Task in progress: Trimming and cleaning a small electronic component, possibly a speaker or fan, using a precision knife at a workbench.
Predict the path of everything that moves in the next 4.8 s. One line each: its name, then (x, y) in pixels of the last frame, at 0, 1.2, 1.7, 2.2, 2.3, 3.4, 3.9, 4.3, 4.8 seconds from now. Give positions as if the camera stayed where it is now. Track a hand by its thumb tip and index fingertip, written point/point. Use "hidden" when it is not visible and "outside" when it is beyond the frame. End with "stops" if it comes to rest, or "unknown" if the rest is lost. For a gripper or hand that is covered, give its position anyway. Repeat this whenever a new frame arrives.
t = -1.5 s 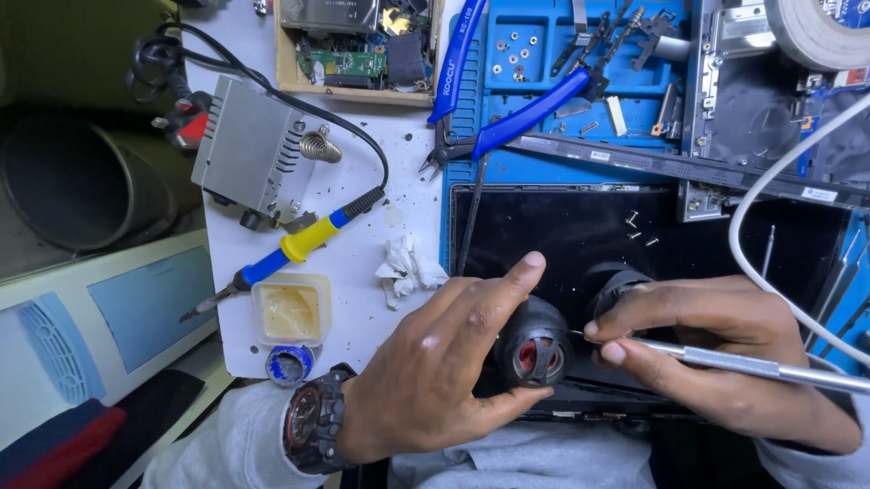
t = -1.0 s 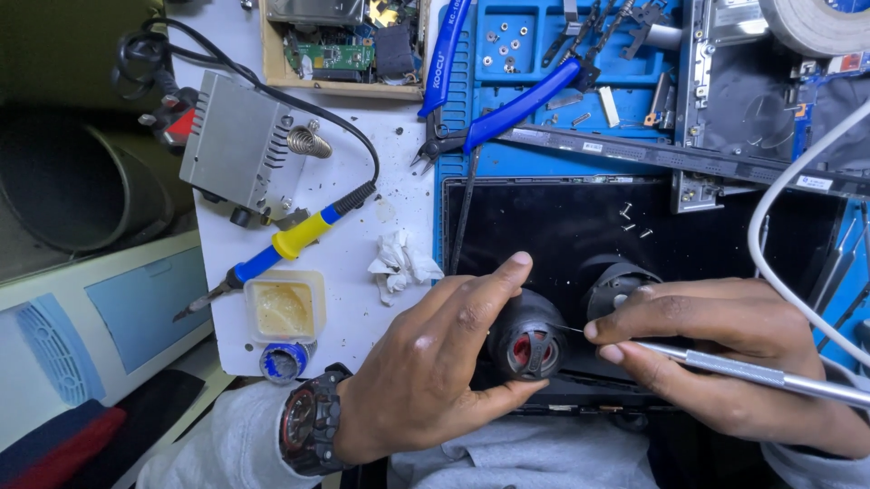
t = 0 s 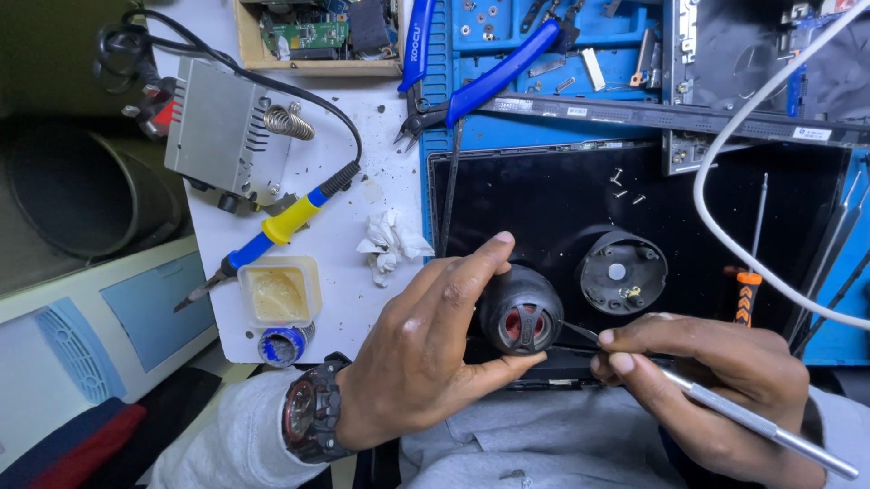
round black speaker housing with red center: (521, 312) (541, 318) (544, 325) (528, 307) (538, 312) (551, 327) (530, 290) (532, 300) (532, 300)
silver precision knife: (727, 407) (720, 415) (715, 393) (712, 393) (715, 397) (724, 392) (735, 387) (746, 388) (751, 429)
crumpled white tissue: (393, 244) (393, 244) (393, 244) (393, 244) (393, 244) (393, 244) (393, 244) (393, 244) (415, 271)
left hand: (542, 353)/(505, 246) (564, 371)/(535, 279) (525, 331)/(552, 283) (554, 387)/(507, 262) (530, 362)/(543, 253) (497, 318)/(566, 278) (551, 339)/(513, 248) (541, 357)/(506, 264) (408, 274)/(418, 240)
right hand: (611, 357)/(602, 350) (629, 370)/(613, 344) (619, 359)/(607, 336) (621, 363)/(606, 336) (623, 361)/(606, 335) (629, 360)/(613, 338) (641, 358)/(627, 340) (652, 363)/(634, 342) (656, 402)/(637, 374)

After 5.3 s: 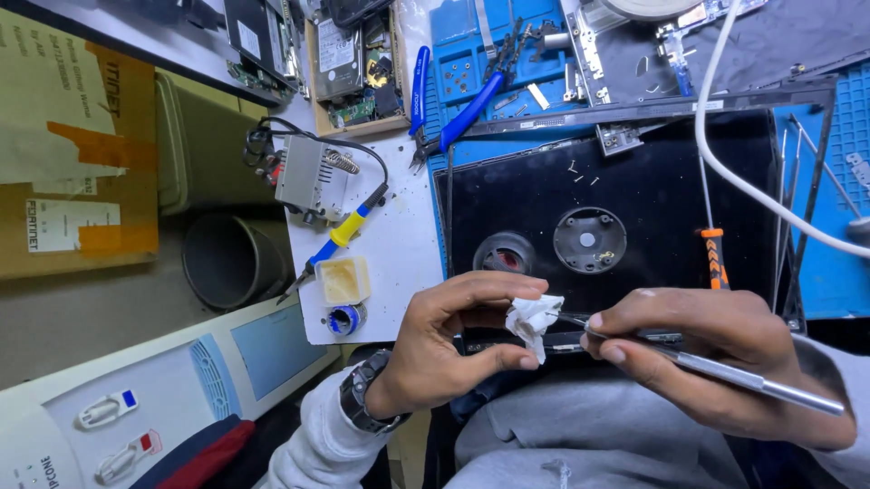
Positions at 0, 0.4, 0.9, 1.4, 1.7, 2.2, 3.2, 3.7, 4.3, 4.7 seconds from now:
silver precision knife: (707, 367) (672, 363) (663, 365) (655, 388) (666, 368) (706, 337) (676, 422) (656, 438) (628, 327) (556, 258)
crumpled white tissue: (533, 322) (531, 321) (538, 333) (534, 337) (515, 319) (402, 225) (410, 235) stops
left hand: (539, 361)/(537, 296) (532, 340)/(525, 278) (536, 337)/(515, 274) (535, 338)/(515, 280) (510, 323)/(482, 305) (421, 234)/(426, 216) (477, 340)/(457, 269) (476, 318)/(439, 288) (528, 298)/(479, 222) (507, 294)/(484, 234)
right hand: (610, 353)/(592, 324) (586, 356)/(571, 334) (578, 360)/(565, 345) (565, 370)/(559, 358) (583, 365)/(563, 341) (629, 333)/(612, 323) (572, 397)/(621, 402) (556, 418)/(559, 411) (582, 354)/(608, 303) (555, 263)/(548, 237)

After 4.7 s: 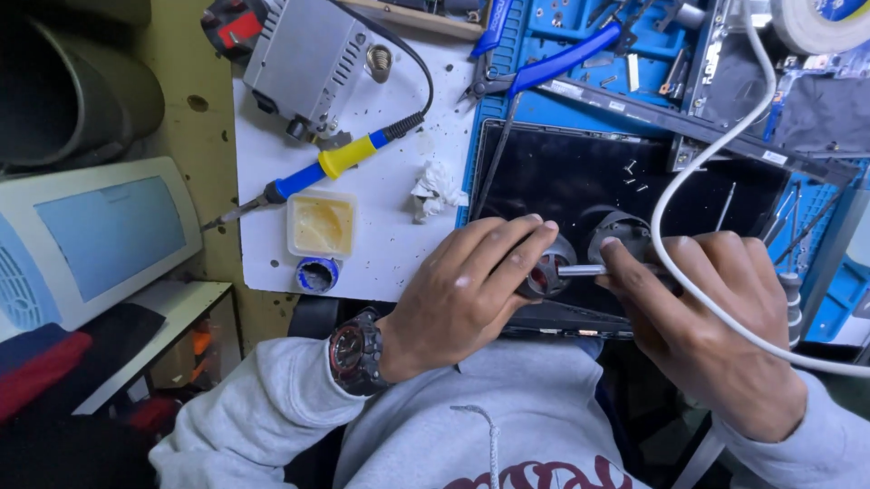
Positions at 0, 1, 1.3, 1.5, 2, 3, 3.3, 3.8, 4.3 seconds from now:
round black speaker housing with red center: (549, 266) (553, 267) (554, 268) (555, 270) (549, 270) (548, 276) (552, 278) (575, 291) (571, 267)
silver precision knife: (612, 269) (601, 268) (600, 266) (602, 266) (634, 310) (595, 441) outside (730, 488) (680, 395)
left hand: (534, 283)/(554, 226) (528, 272)/(551, 229) (530, 282)/(551, 231) (531, 288)/(553, 233) (546, 303)/(550, 233) (550, 308)/(553, 247) (548, 318)/(562, 250) (546, 305)/(583, 297) (541, 270)/(583, 259)
right hand: (607, 273)/(612, 245) (589, 269)/(605, 259) (588, 269)/(602, 258) (586, 270)/(606, 258) (645, 298)/(633, 292) (587, 476)/(618, 465) outside (670, 417)/(703, 427) (612, 350)/(637, 346)

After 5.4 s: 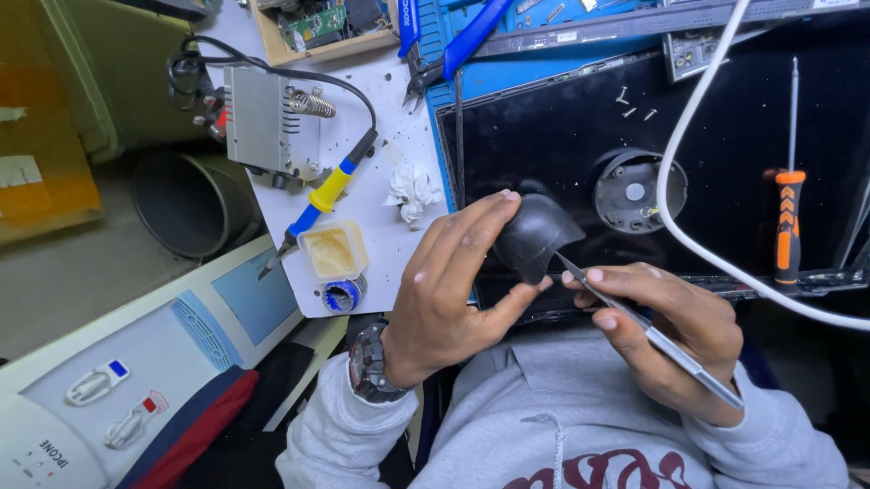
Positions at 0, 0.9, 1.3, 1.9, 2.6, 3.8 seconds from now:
round black speaker housing with red center: (537, 236) (512, 257) (508, 261) (513, 259) (506, 262) (505, 260)
silver precision knife: (652, 334) (637, 310) (629, 305) (647, 280) (638, 276) (639, 277)
left hand: (539, 270)/(515, 207) (515, 280)/(508, 205) (545, 299)/(510, 208) (481, 267)/(512, 218) (484, 263)/(508, 220) (483, 257)/(507, 215)
right hand: (596, 317)/(590, 276) (559, 292)/(567, 287) (556, 292)/(562, 285) (572, 270)/(580, 251) (575, 270)/(569, 253) (578, 277)/(565, 257)

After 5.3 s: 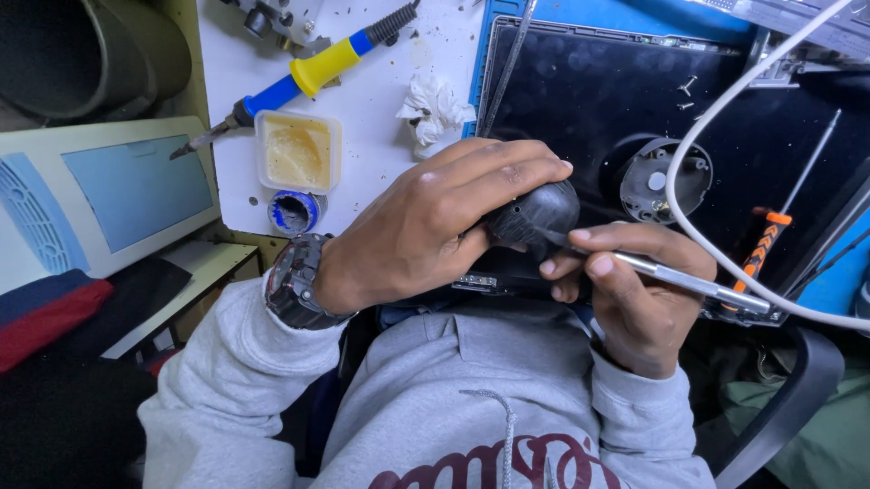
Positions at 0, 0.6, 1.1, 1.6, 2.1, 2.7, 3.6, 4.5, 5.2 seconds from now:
silver precision knife: (657, 270) (655, 283) (656, 287) (646, 297) (659, 296) (673, 292) (662, 290) (644, 296) (644, 294)
left hand: (488, 206)/(566, 172) (482, 205)/(564, 169) (480, 208)/(566, 168) (485, 209)/(562, 173) (485, 219)/(557, 163) (550, 252)/(549, 136) (551, 244)/(534, 166) (551, 241)/(531, 165) (541, 241)/(534, 168)
right hand: (598, 256)/(580, 237) (596, 259)/(581, 237) (597, 266)/(578, 243) (587, 275)/(571, 250) (594, 273)/(576, 247) (614, 259)/(614, 233) (595, 256)/(591, 235) (579, 265)/(572, 245) (576, 267)/(570, 244)

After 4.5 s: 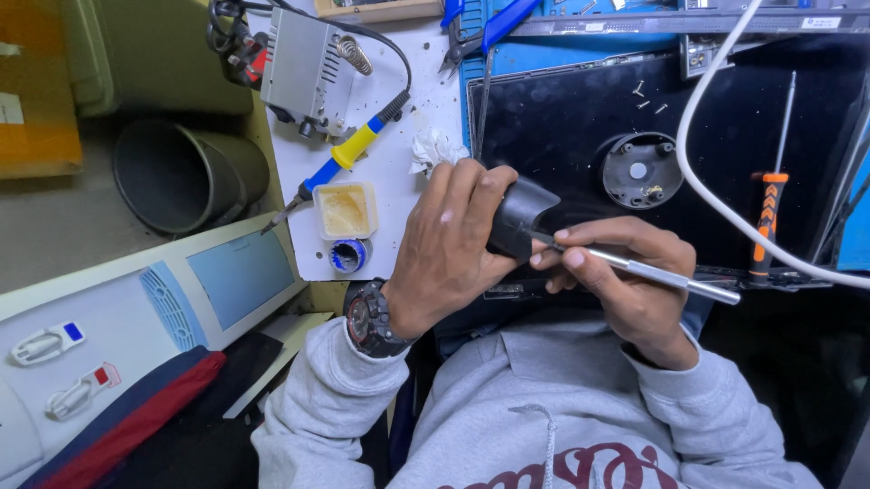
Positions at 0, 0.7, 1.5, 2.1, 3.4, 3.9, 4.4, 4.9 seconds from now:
round black speaker housing with red center: (522, 217) (523, 218) (520, 218) (516, 220) (519, 215) (521, 228) (517, 241) (523, 239)
silver precision knife: (632, 266) (630, 264) (631, 263) (619, 271) (637, 258) (669, 285) (676, 320) (678, 289)
left hand: (547, 239)/(510, 179) (541, 241)/(513, 181) (539, 235)/(514, 173) (546, 247)/(511, 176) (526, 232)/(520, 164) (478, 230)/(528, 179) (477, 230)/(533, 217) (505, 263)/(539, 227)
right hand: (566, 250)/(560, 236) (564, 252)/(557, 235) (569, 248)/(564, 229) (553, 263)/(548, 244) (574, 242)/(568, 225) (614, 280)/(618, 244) (654, 318)/(632, 273) (629, 306)/(637, 262)

